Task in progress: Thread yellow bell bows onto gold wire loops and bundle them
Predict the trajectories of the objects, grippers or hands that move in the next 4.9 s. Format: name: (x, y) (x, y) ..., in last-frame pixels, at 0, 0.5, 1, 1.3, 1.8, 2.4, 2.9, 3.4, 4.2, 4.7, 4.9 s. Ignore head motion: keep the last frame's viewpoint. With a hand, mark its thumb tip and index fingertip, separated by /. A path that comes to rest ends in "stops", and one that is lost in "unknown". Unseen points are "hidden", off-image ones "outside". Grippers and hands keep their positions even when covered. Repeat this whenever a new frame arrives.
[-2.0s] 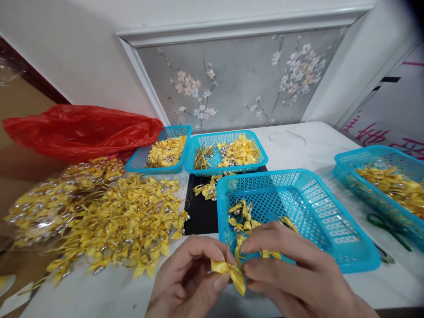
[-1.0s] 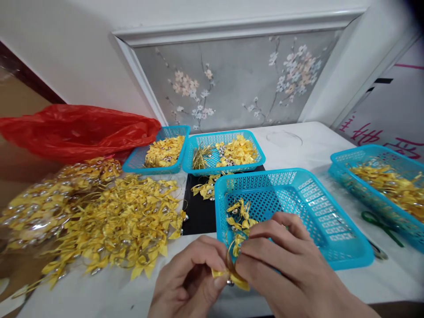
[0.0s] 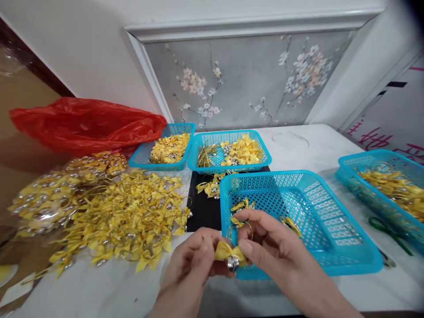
yellow bow with silver bell and gold loop: (231, 256) (238, 280) (241, 262) (239, 257) (235, 260) (239, 263) (238, 254) (229, 262) (191, 254) (235, 258) (238, 258)
left hand: (217, 236)/(229, 250) (231, 247)/(237, 275) (212, 233)/(233, 234) (215, 235)/(235, 232) (252, 266)/(249, 250) (255, 271)/(243, 242) (225, 256)/(226, 235) (224, 259)/(228, 269) (189, 242)/(190, 259) (229, 251)/(231, 259) (231, 250)/(233, 263)
right hand: (241, 244)/(235, 224) (240, 227)/(231, 227) (247, 218)/(238, 221) (246, 225)/(237, 229) (246, 231)/(238, 233) (240, 225)/(229, 225) (238, 220)/(229, 225) (236, 230)/(227, 226) (264, 232)/(256, 230) (237, 257)/(240, 269) (238, 252)/(241, 270)

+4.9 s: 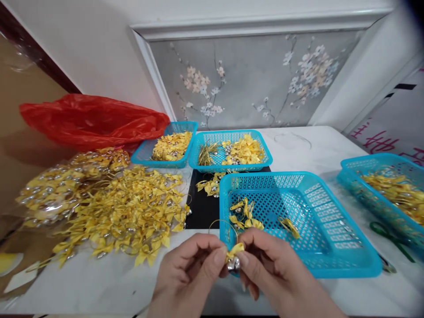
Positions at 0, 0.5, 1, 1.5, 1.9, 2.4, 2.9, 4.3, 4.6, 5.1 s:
yellow bow with silver bell and gold loop: (234, 255) (230, 254) (235, 258) (224, 270) (197, 229) (181, 223) hidden hidden hidden hidden
yellow bow with silver bell and gold loop: (290, 228) (290, 228) (290, 228) (290, 228) (290, 228) (290, 228) (287, 225) (258, 240) (255, 238) (260, 238)
left hand: (227, 247)/(229, 259) (219, 251)/(225, 249) (224, 256)/(229, 256) (213, 247)/(217, 229) (190, 237)/(198, 234) (165, 231)/(177, 219) (215, 231)/(216, 216) (246, 241)/(249, 241) (242, 241)/(249, 239) (251, 247)/(260, 242)
right hand: (234, 249)/(236, 267) (234, 268)/(230, 272) (232, 254)/(237, 267) (230, 258)/(235, 277) (265, 238)/(253, 234) (300, 216)/(289, 211) (289, 216)/(288, 228) (271, 274)/(275, 292) (266, 268)/(269, 268) (271, 246)/(262, 259)

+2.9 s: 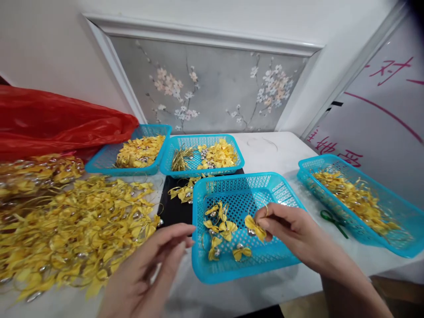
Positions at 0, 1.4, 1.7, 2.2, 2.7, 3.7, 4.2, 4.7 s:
yellow bow with silver bell and gold loop: (255, 228) (226, 249) (224, 246) (227, 246) (228, 259) (231, 262) (222, 244) (221, 243)
left hand: (184, 246)/(185, 229) (215, 251)/(216, 252) (212, 252)/(217, 248) (218, 257)/(226, 250) (235, 264)/(232, 249) (225, 256)/(227, 270) (218, 241)/(215, 260) (214, 241)/(214, 249)
right hand: (257, 219)/(257, 230) (237, 282)/(241, 299) (233, 277)/(236, 275) (238, 252)/(230, 268) (241, 257)/(232, 266) (237, 246)/(238, 270) (239, 255)/(240, 250) (244, 253)/(234, 255)

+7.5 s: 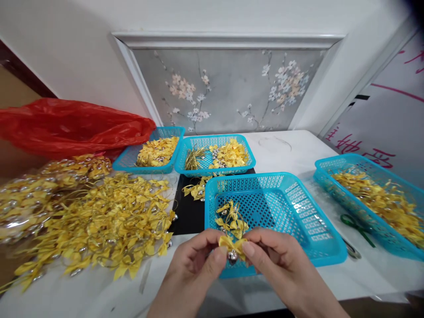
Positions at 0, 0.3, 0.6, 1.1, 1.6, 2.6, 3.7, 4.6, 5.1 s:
yellow bow with silver bell and gold loop: (233, 248) (236, 250) (237, 262) (175, 255) (149, 263) hidden hidden hidden hidden
yellow bow with silver bell and gold loop: (248, 256) (248, 256) (248, 256) (248, 256) (248, 256) (251, 236) (235, 263) (242, 272) (241, 276)
left hand: (228, 245)/(234, 241) (233, 245)/(238, 255) (234, 252)/(235, 261) (173, 250)/(173, 262) (151, 274)/(157, 268) (177, 245)/(180, 239) (228, 252)/(231, 265) (239, 263)/(246, 256) (233, 268)/(244, 268)
right hand: (241, 242)/(242, 265) (242, 240)/(245, 268) (242, 249)/(245, 276) (247, 243)/(244, 258) (249, 242)/(244, 248) (257, 235)/(258, 247) (263, 247)/(258, 248) (252, 252)/(250, 271) (253, 262)/(251, 278)

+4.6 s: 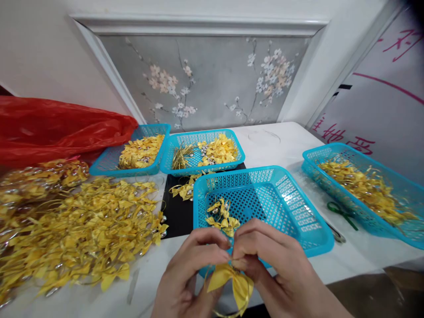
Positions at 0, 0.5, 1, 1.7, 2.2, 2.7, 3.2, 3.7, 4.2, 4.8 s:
yellow bow with silver bell and gold loop: (231, 278) (229, 283) (224, 276) (244, 257) (231, 243) (227, 253) (229, 240) (236, 230) (235, 232) (234, 234)
left hand: (226, 270)/(232, 263) (219, 278)/(230, 279) (209, 279)/(220, 274) (229, 263)/(229, 247) (238, 248)/(240, 249) (219, 251)/(231, 252) (221, 242)/(229, 242) (226, 237)/(233, 239) (227, 242)/(233, 249) (227, 240)/(236, 246)
right hand: (240, 257)/(237, 279) (240, 268)/(237, 287) (250, 259)/(250, 272) (238, 228)/(246, 255) (235, 238)/(240, 247) (239, 256)/(230, 242) (235, 243)/(236, 253) (242, 236)/(242, 242) (242, 240)/(237, 240) (242, 240)/(241, 245)

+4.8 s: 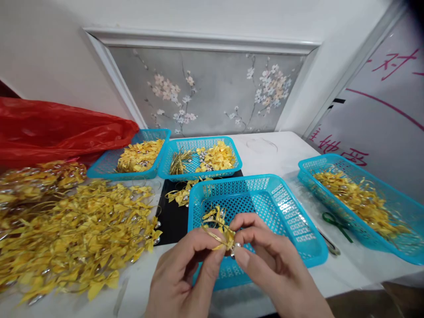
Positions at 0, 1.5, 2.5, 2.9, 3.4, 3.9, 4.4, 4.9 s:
yellow bow with silver bell and gold loop: (227, 243) (224, 253) (229, 262) (230, 258) (229, 252) (232, 261) (233, 258) (228, 265)
left hand: (220, 249)/(228, 256) (228, 255)/(224, 247) (235, 267)/(230, 261) (224, 248)/(226, 261) (225, 251)/(222, 253) (225, 258)/(227, 271) (233, 258)/(231, 284) (228, 261)/(225, 292)
right hand: (235, 249)/(233, 255) (239, 249)/(234, 260) (231, 238)/(244, 267) (235, 244)/(237, 266) (237, 251)/(236, 266) (234, 251)/(228, 254) (234, 258)/(233, 267) (237, 254)/(233, 257)

